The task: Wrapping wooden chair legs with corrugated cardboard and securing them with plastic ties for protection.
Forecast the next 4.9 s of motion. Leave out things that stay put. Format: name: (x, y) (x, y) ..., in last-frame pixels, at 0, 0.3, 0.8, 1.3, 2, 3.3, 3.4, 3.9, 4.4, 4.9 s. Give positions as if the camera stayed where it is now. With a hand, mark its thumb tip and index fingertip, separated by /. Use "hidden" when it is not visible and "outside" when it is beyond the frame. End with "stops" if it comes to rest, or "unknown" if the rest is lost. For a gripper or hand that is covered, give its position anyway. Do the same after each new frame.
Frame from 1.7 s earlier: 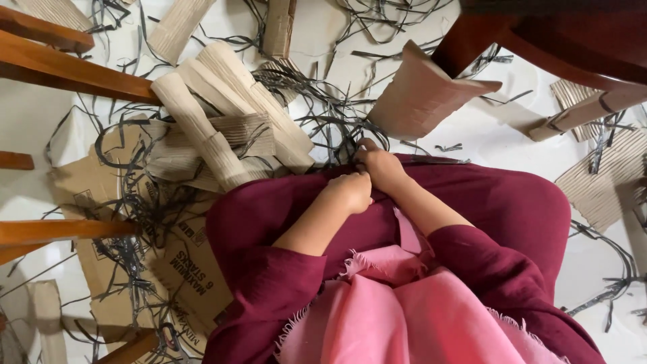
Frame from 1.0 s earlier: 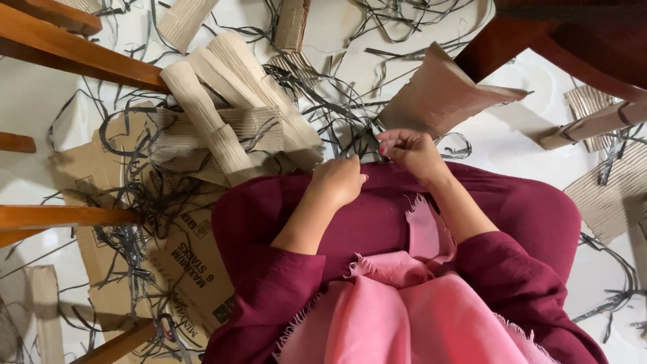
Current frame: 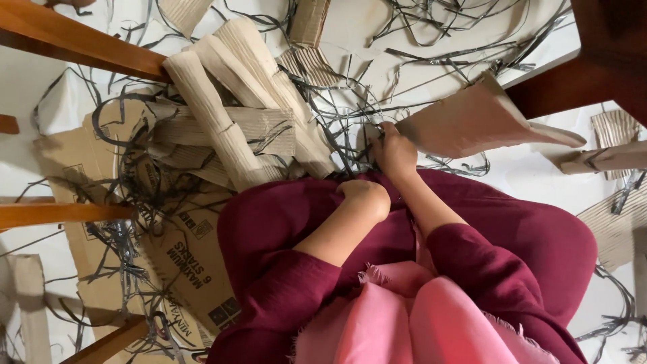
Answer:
brown cardboard sheet: (473, 121) (473, 121) (473, 121) (473, 121) (482, 133) (495, 136) (497, 136) (507, 136) (515, 139) (518, 151)
black plastic tie: (374, 133) (385, 144) (410, 176) (424, 186) (517, 174) (521, 154) (519, 158) (516, 154) (521, 157) (529, 166)
looped black plastic tie: hidden (393, 189) (395, 212) (398, 207) (428, 206) stops
left hand: (374, 203)/(370, 192) (374, 197)/(372, 190) (419, 198)/(405, 149) (402, 139)/(427, 142) (484, 124)/(462, 89) (503, 127)/(490, 119) (503, 131)/(491, 121) (523, 143)/(497, 77) (527, 131)/(526, 111) (537, 136)/(540, 124)
right hand: (372, 140)/(383, 130) (387, 138)/(387, 138) (421, 220)/(427, 227) (428, 194)/(437, 198) (537, 194)/(535, 184) (545, 142)/(536, 153) (542, 148)/(546, 147) (551, 140)/(551, 141) (545, 143)/(591, 139) (544, 152)/(580, 139)

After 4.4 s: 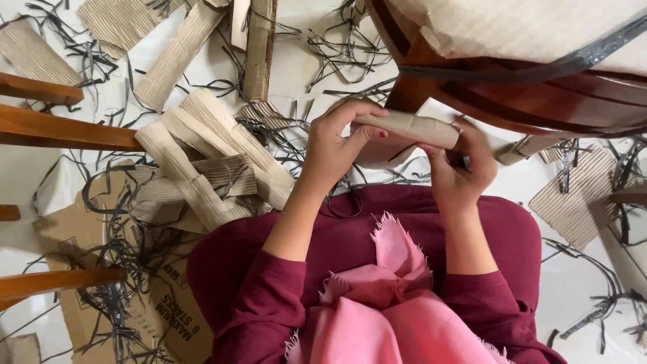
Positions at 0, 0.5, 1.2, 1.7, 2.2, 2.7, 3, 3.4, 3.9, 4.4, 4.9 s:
brown cardboard sheet: (399, 136) (399, 144) (406, 117) (403, 104) (409, 103) (406, 106) (403, 104) (410, 134) (402, 143) stops
black plastic tie: (409, 150) (416, 156) (422, 128) (461, 139) (499, 147) (445, 128) (431, 117) (439, 146) (380, 93) (382, 90) (358, 116)
left hand: (391, 127)/(386, 112) (395, 128)/(394, 119) (398, 92)/(380, 82) (431, 106)/(388, 86) (429, 105)/(392, 93) (430, 109)/(389, 99) (416, 113)/(388, 98) (408, 119)/(375, 95) (337, 88)/(366, 98) (361, 92)/(372, 72) (349, 127)/(361, 127)
right hand: (423, 135)/(453, 124) (422, 142)/(445, 126) (442, 108)/(453, 121) (446, 125)/(440, 114) (490, 138)/(491, 139) (445, 120)/(448, 120) (433, 113)/(438, 105) (449, 116)/(456, 115) (447, 108)/(484, 101) (434, 116)/(446, 101) (445, 163)/(446, 170)

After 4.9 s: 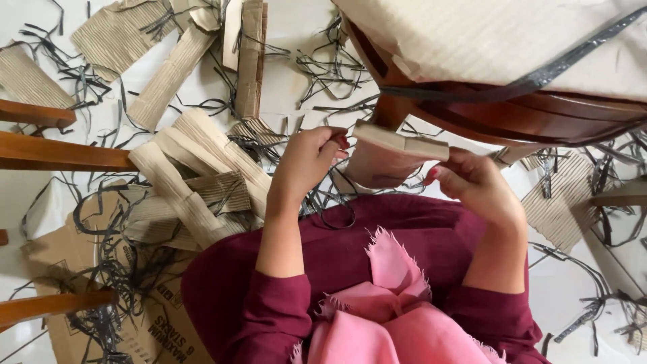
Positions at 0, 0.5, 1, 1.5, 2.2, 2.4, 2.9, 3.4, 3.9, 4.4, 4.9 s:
brown cardboard sheet: (389, 157) (389, 157) (389, 157) (389, 157) (389, 157) (389, 157) (389, 157) (389, 157) (386, 154) (386, 141) (385, 130)
black plastic tie: (346, 131) (351, 144) (337, 127) (318, 145) (457, 150) (443, 146) (345, 137) (341, 134) (346, 140) (335, 132) (360, 143)
left hand: (338, 142)/(349, 142) (347, 150)/(358, 137) (352, 124)/(356, 120) (332, 146)/(334, 148) (333, 164)/(334, 161) (334, 159)/(322, 137) (348, 139)/(349, 128) (335, 130)/(344, 127) (344, 133)/(348, 126) (347, 127)/(348, 130) (367, 137)/(365, 145)
right hand: (431, 174)/(432, 181) (405, 180)/(416, 159) (415, 175)/(416, 173) (413, 168)/(418, 160) (466, 164)/(462, 161) (452, 156)/(450, 154) (414, 146)/(410, 143) (428, 148)/(421, 144) (408, 161)/(440, 151) (401, 137)/(425, 154) (395, 134)/(400, 128)

